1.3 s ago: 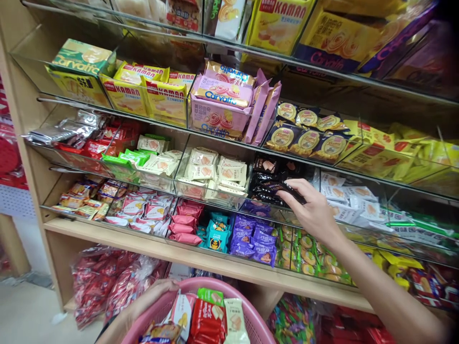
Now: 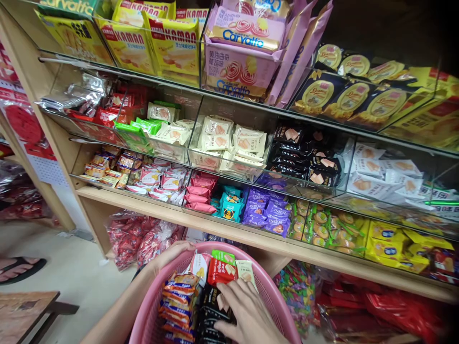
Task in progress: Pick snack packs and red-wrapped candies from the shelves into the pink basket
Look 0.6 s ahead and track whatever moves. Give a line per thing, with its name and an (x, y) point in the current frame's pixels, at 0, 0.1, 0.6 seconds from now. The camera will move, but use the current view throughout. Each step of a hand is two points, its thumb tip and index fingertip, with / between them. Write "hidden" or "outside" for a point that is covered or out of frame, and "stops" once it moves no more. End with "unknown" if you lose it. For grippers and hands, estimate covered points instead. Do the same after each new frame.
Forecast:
pink plastic basket: (214, 308) (214, 308) (211, 285)
right hand: (218, 328)/(217, 289) (220, 321)/(217, 283) (234, 279)/(231, 248)

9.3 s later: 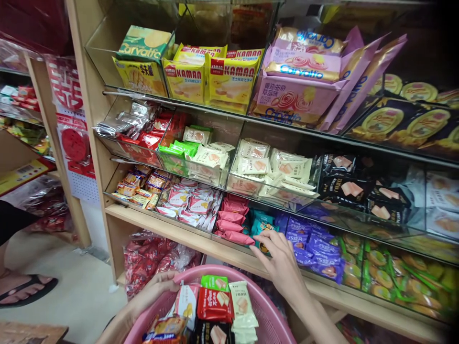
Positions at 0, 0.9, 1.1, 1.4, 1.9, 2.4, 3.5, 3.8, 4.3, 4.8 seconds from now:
pink plastic basket: (209, 320) (208, 328) (208, 329) (209, 330) outside outside outside outside outside (208, 338)
pink snack pack: (236, 238) (238, 237) (239, 235) (241, 240) (257, 296) outside outside outside outside outside
right hand: (255, 246)/(253, 240) (256, 240)/(254, 246) (258, 238)/(255, 244) (258, 234)/(257, 241) (279, 286)/(280, 300) outside outside outside (243, 243)/(238, 221) (231, 233)/(230, 204)

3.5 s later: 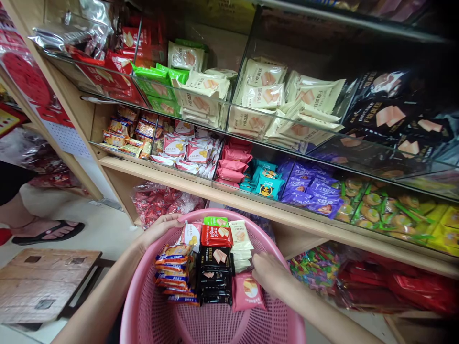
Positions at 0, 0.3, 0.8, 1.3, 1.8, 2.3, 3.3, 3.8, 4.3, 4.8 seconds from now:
pink plastic basket: (213, 289) (212, 285) (210, 265) (210, 257) (210, 257) (211, 257) (213, 284) stops
pink snack pack: (248, 291) (247, 289) (244, 282) (244, 282) (244, 282) (244, 282) (244, 282) hidden hidden hidden
bunch of pink snack packs: (232, 167) (232, 167) (232, 167) (227, 167) (225, 168) (228, 168) (274, 270) (260, 288) (255, 298) (253, 292)
right hand: (263, 270)/(257, 278) (260, 270)/(255, 277) (241, 185)/(237, 165) (229, 179)/(228, 149) (226, 178)/(222, 148) (229, 178)/(226, 149) (292, 269)/(266, 244) (274, 310)/(244, 257) (268, 321)/(241, 266) (262, 315)/(241, 263)

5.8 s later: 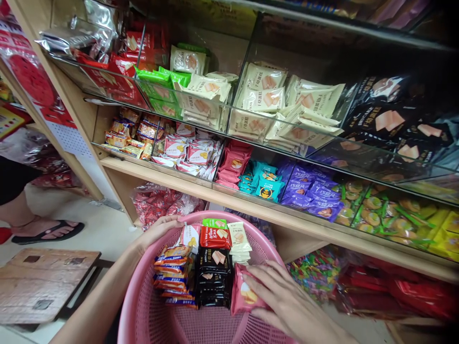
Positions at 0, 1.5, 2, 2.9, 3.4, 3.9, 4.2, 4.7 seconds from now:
pink plastic basket: (212, 289) (209, 287) (207, 287) (208, 289) (209, 285) (208, 272) stops
bunch of pink snack packs: (248, 290) (246, 291) (247, 286) (247, 283) (248, 278) stops
right hand: (257, 311)/(241, 280) (259, 310)/(237, 266) (256, 306)/(238, 262) (255, 294)/(246, 257) (246, 338)/(240, 338) unknown

